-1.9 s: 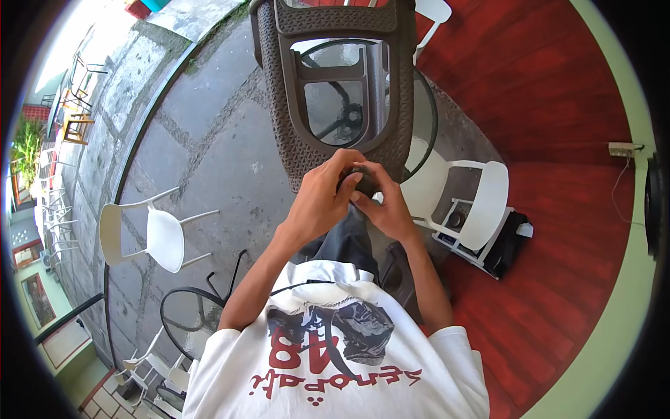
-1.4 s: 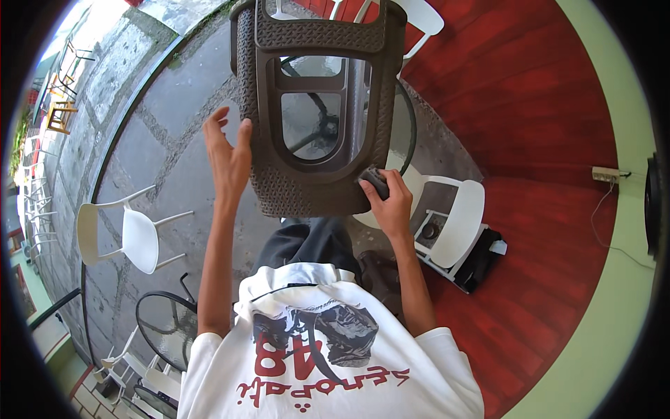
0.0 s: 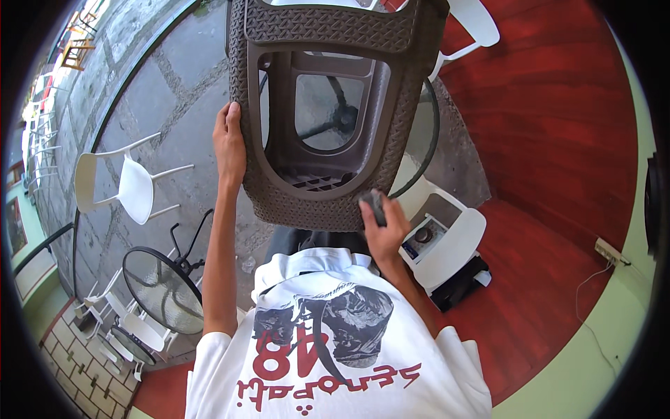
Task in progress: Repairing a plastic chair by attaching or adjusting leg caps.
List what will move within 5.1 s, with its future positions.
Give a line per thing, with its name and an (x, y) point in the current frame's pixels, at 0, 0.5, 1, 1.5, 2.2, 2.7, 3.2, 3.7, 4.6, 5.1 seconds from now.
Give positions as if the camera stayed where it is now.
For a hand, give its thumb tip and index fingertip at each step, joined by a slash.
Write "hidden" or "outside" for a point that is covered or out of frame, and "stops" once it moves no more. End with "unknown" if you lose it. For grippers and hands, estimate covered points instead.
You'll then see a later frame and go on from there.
brown plastic stool: (327, 113) (320, 113) (326, 119) (327, 119) (321, 117) (320, 120) (322, 117) (332, 105) (331, 87) (329, 89)
dark folded cloth: (374, 206) (322, 232) (320, 228) (317, 230) (414, 193) (377, 209) (345, 217) (331, 219) (294, 181) (292, 163)
left hand: (233, 104)/(238, 105) (240, 103)/(255, 115) (248, 117)/(272, 110) (253, 123)/(277, 119) (246, 125)/(276, 124) (246, 124)/(276, 122) (247, 127)/(279, 129) (266, 128)/(288, 135) (261, 129)/(290, 124) (255, 131)/(288, 129)
right hand: (362, 203)/(376, 191) (315, 224)/(328, 218) (318, 220)/(330, 218) (308, 223)/(320, 224) (398, 185)/(409, 188) (367, 199)/(378, 197) (336, 212)/(349, 212) (325, 216)/(338, 212) (304, 182)/(289, 172) (296, 167)/(287, 158)

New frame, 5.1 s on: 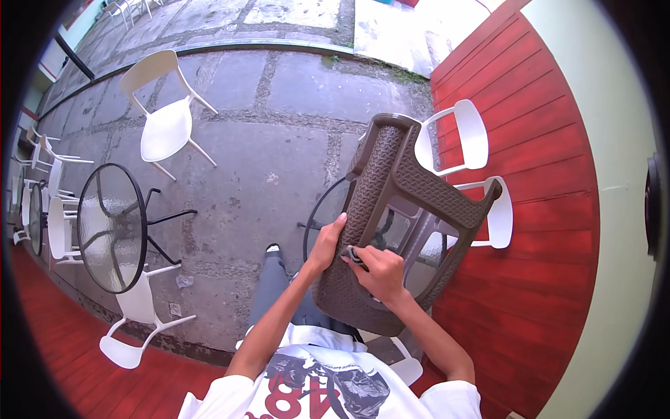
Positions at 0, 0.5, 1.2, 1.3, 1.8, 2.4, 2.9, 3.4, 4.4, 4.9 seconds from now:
dark folded cloth: (354, 257) (374, 231) (376, 232) (376, 243) (378, 260) (379, 272) (406, 189) (380, 185) (422, 150) (402, 157)
left hand: (341, 213)/(357, 229) (345, 218)/(357, 236) (361, 242)/(365, 232) (362, 248)/(366, 235) (365, 252)/(368, 238) (372, 285)/(375, 257) (339, 236)/(351, 253) (340, 237)/(338, 266) (359, 212)/(376, 231) (365, 217)/(370, 236)
right hand: (353, 261)/(355, 252) (360, 234)/(370, 217) (376, 251)/(396, 216) (376, 257)/(386, 226) (391, 266)/(384, 262) (380, 283)/(379, 258) (408, 190)/(410, 174) (395, 187)/(380, 167) (428, 156)/(423, 135) (413, 160)/(399, 144)

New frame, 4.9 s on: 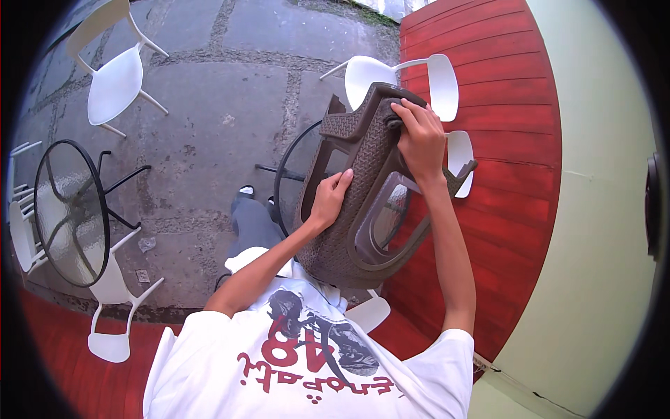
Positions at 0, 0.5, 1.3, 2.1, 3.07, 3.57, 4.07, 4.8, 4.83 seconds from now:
brown plastic stool: (375, 189) (373, 187) (375, 190) (377, 187) (358, 188) (356, 185) stops
dark folded cloth: (395, 117) (425, 100) (401, 132) (381, 187) (362, 263) (375, 262) (417, 214) (405, 183) (401, 179)
left hand: (348, 171)/(349, 188) (348, 166)/(344, 184) (353, 166)/(347, 182) (340, 156)/(335, 180) (319, 143)/(333, 154) (324, 141)/(336, 155) (329, 140)/(341, 155) (316, 143)/(325, 150) (316, 143)/(326, 151)
right hand: (405, 121)/(394, 105) (425, 107)/(433, 93) (413, 145)/(413, 136) (386, 191)/(386, 166) (366, 275)/(359, 257) (374, 268)/(374, 254) (418, 224)/(425, 204) (403, 183)/(414, 176) (398, 180)/(410, 172)

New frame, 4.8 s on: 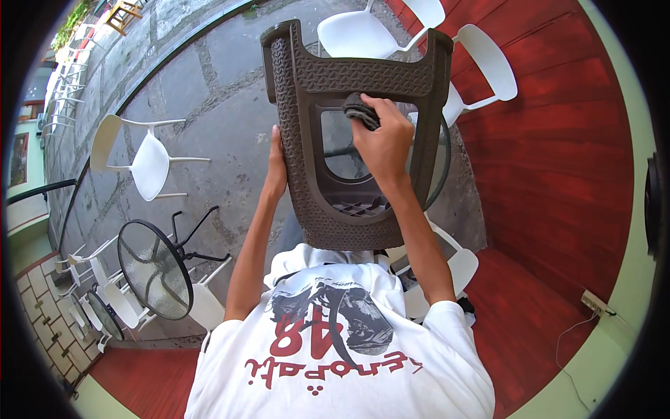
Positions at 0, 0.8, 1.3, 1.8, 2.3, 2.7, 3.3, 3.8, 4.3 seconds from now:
brown plastic stool: (354, 136) (354, 138) (355, 138) (364, 137) (364, 137) (362, 140) (356, 143) (340, 147) (341, 149)
dark folded cloth: (360, 110) (431, 76) (325, 100) (330, 98) (320, 94) (342, 118) (336, 107) (406, 107) (434, 63)
left hand: (273, 126)/(299, 125) (269, 129)/(296, 126) (273, 129)/(302, 129) (288, 129)/(316, 131) (299, 127)/(331, 138) (294, 131)/(327, 143) (275, 134)/(303, 134) (260, 134)/(287, 143) (267, 137)/(293, 137)
right hand: (359, 113)/(364, 97) (421, 77)/(428, 60) (347, 98)/(324, 72) (354, 103)/(331, 74) (339, 87)/(311, 65) (362, 112)/(333, 90) (350, 119)/(334, 91) (414, 123)/(415, 91) (438, 75)/(446, 51)

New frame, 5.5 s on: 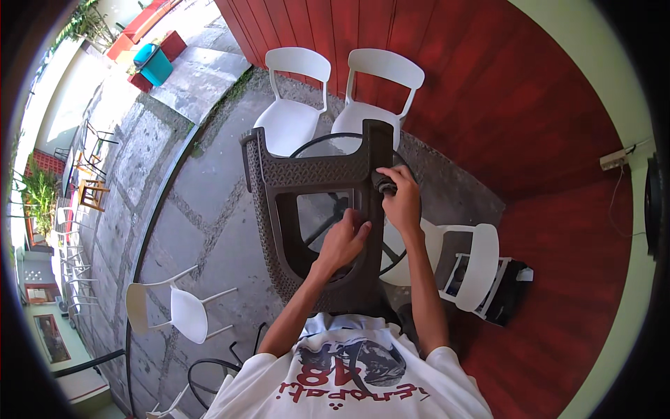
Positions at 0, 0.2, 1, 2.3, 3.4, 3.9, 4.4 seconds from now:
brown plastic stool: (322, 225) (328, 225) (324, 227) (322, 217) (326, 215) (329, 213) (333, 215)
dark folded cloth: (385, 182) (397, 148) (395, 159) (376, 299) (381, 302) (336, 310) (349, 283)
left hand: (363, 218)/(357, 211) (343, 178)/(335, 164) (349, 157)/(340, 155) (354, 152)/(344, 152) (260, 246)/(264, 239) (276, 257)/(286, 257) (281, 256)/(293, 254)
right hand: (388, 183)/(382, 162) (398, 160)/(396, 138) (398, 171)/(393, 147) (384, 302)/(371, 284) (379, 307)/(383, 292) (339, 313)/(331, 296) (354, 290)/(345, 273)

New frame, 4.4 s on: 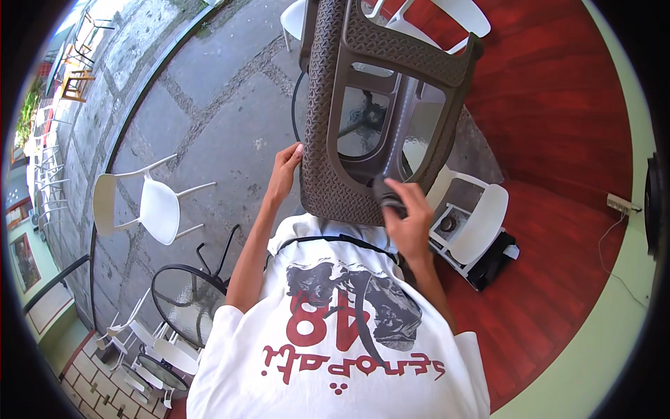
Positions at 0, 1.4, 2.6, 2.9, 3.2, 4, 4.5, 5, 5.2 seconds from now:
brown plastic stool: (377, 115) (379, 121) (391, 117) (394, 114) (395, 111) (394, 106) stops
dark folded cloth: (388, 195) (419, 204) (359, 192) (354, 124) (361, 219) (359, 216) (368, 191) (339, 71) (354, 154)
left hand: (302, 145)/(313, 147) (298, 144)/(312, 148) (317, 149)/(336, 162) (327, 148)/(340, 164) (330, 147)/(344, 161) (329, 143)/(341, 157) (328, 145)/(343, 160) (330, 144)/(345, 159) (326, 125)/(343, 141)
right hand: (390, 205)/(389, 181) (419, 209)/(421, 186) (364, 200)/(359, 177) (357, 133)/(351, 110) (372, 218)/(354, 203) (375, 217)/(356, 199) (381, 194)/(361, 177) (348, 76)/(336, 56) (359, 156)/(347, 136)

